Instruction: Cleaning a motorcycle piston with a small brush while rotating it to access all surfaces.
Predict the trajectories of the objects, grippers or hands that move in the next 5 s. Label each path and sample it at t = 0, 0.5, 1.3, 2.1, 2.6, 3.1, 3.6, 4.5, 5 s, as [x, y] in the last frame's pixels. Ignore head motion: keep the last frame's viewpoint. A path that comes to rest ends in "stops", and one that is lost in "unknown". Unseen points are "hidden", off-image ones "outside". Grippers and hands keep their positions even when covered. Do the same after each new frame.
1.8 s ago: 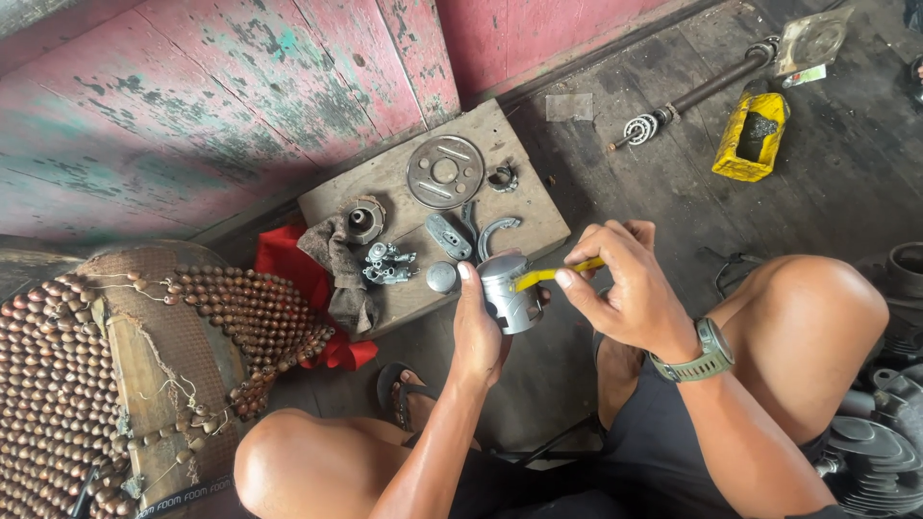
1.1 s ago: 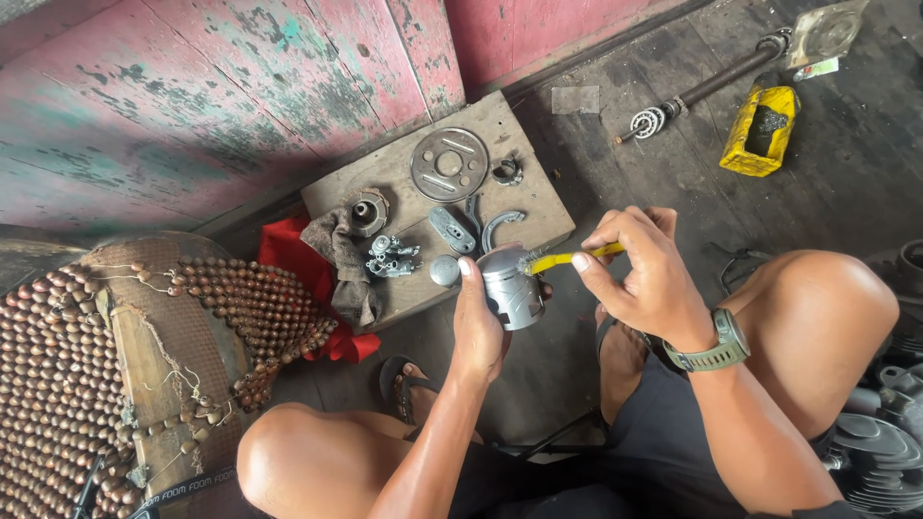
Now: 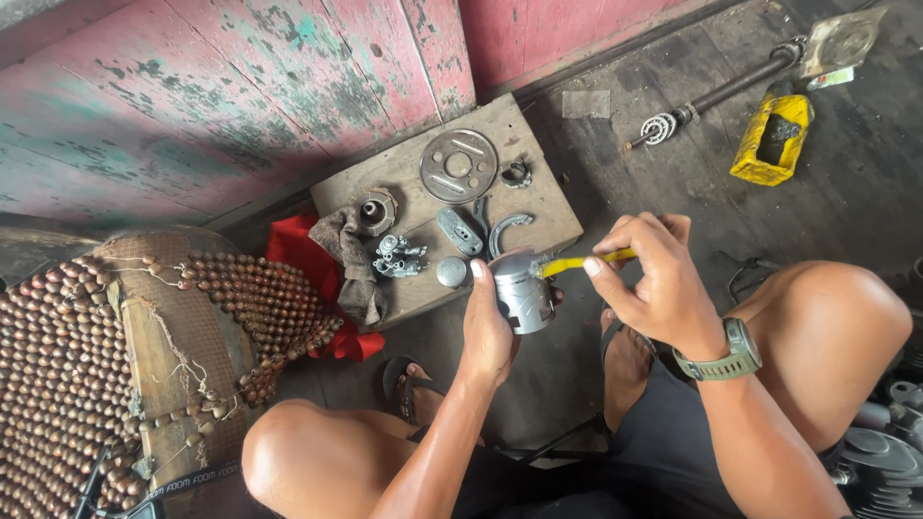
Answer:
small yellow-handled brush: [583, 261] [578, 266] [574, 272] [570, 272] [582, 260] [568, 274] [569, 278] [585, 264] [582, 267]

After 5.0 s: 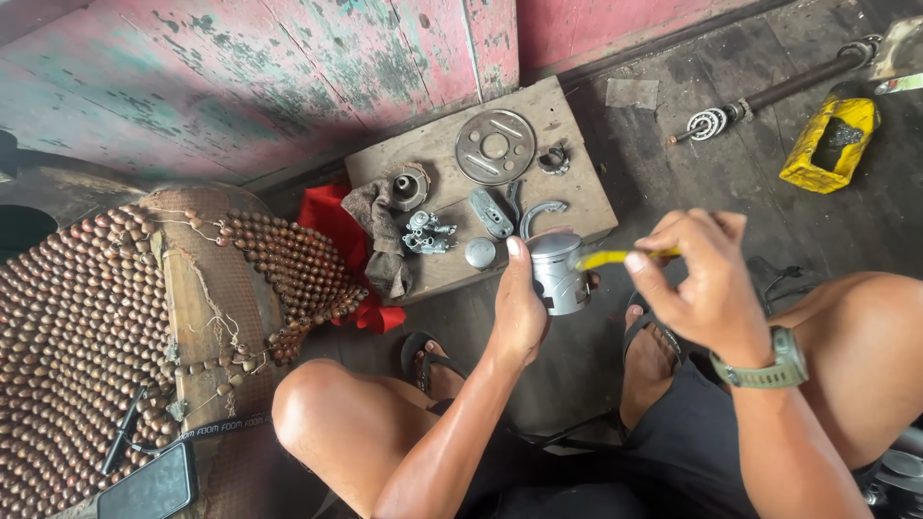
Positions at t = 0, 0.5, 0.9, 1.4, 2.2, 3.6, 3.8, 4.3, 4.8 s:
small yellow-handled brush: [625, 257] [605, 277] [626, 258] [612, 273] [620, 267] stops

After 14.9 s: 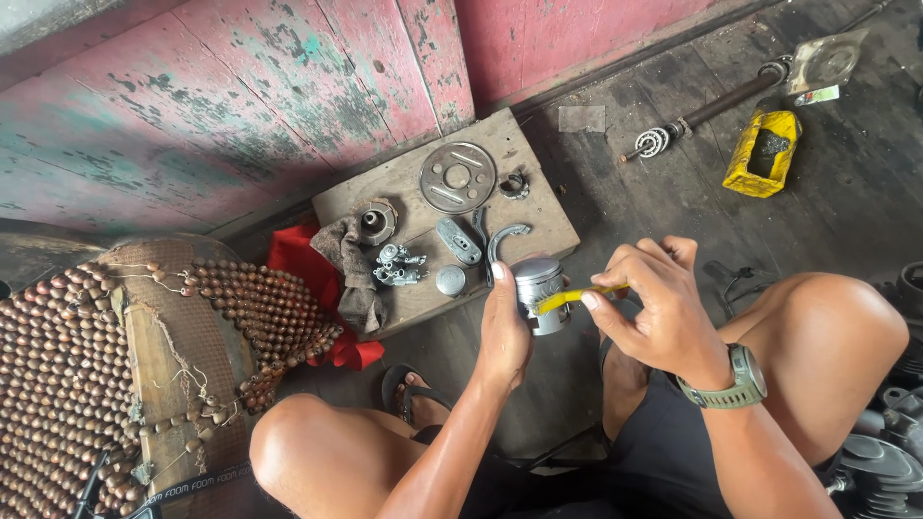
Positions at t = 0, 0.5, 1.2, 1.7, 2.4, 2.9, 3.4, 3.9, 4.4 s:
small yellow-handled brush: [580, 294] [578, 298] [580, 293] [579, 296] [586, 289] [585, 289] [579, 296] [587, 291] [595, 283]

